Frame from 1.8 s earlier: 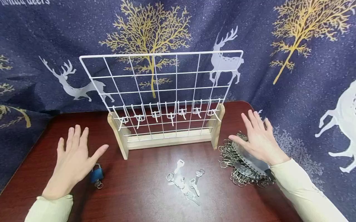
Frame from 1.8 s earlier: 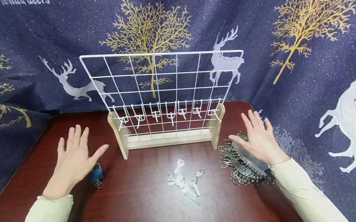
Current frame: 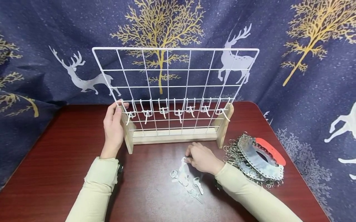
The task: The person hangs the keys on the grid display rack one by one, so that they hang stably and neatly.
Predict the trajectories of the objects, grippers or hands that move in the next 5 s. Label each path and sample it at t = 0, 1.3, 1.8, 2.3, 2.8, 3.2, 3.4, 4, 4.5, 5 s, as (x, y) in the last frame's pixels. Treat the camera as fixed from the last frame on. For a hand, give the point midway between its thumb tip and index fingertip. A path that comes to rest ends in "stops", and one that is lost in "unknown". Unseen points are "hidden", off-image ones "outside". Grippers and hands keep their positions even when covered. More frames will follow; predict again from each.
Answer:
silver key with ring: (183, 163) (183, 162) (175, 154) (162, 154) (143, 150) (132, 137) (129, 136) (126, 132) stops
right hand: (185, 160) (184, 158) (175, 154) (161, 154) (143, 146) (132, 135) (130, 132) (128, 129) stops

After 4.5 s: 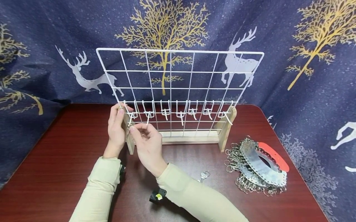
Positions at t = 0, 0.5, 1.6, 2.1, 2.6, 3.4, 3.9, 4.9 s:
right hand: (131, 128) (131, 128) (137, 144) (164, 155) (172, 173) stops

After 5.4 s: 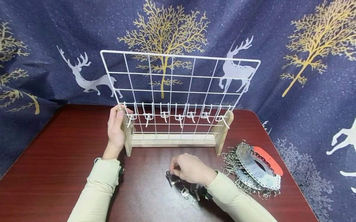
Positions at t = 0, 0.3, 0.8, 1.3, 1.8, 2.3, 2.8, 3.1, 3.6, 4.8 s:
silver key with ring: (169, 178) (170, 176) (162, 168) (160, 152) (153, 142) (148, 134) (145, 132) (145, 132) (146, 132) (149, 129)
right hand: (170, 174) (168, 172) (161, 164) (160, 148) (155, 139) (150, 132) (147, 129) (147, 129) (147, 129) (164, 168)

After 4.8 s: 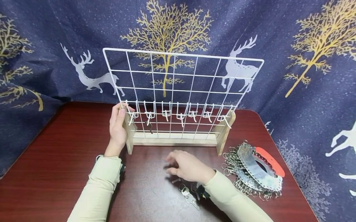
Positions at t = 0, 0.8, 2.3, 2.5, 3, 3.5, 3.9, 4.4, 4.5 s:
silver key with ring: (177, 180) (176, 181) (176, 179) (176, 179) (175, 178) (173, 171) (172, 171) stops
right hand: (165, 167) (176, 180) (176, 180) (176, 180) (177, 180) (173, 175) (173, 173) stops

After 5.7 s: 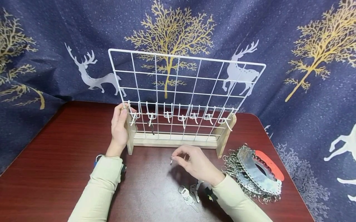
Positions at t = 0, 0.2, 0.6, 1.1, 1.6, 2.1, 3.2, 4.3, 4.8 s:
silver key with ring: (172, 161) (171, 156) (170, 146) (167, 138) (168, 131) (168, 127) (169, 123) stops
right hand: (172, 160) (171, 155) (171, 146) (171, 135) (170, 129) (169, 127) (170, 128) (176, 180) (182, 188)

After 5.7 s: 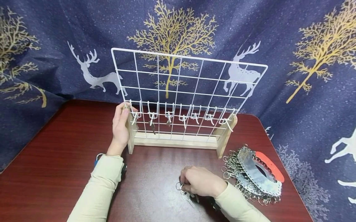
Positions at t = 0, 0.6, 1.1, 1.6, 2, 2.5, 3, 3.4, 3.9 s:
silver key with ring: (187, 197) (186, 196) (185, 196) (184, 197) (181, 197) (178, 194) (176, 180) (176, 163) (185, 144)
right hand: (182, 188) (179, 191) (180, 192) (181, 192) (181, 190) (179, 188) (178, 181) (180, 163) (187, 142)

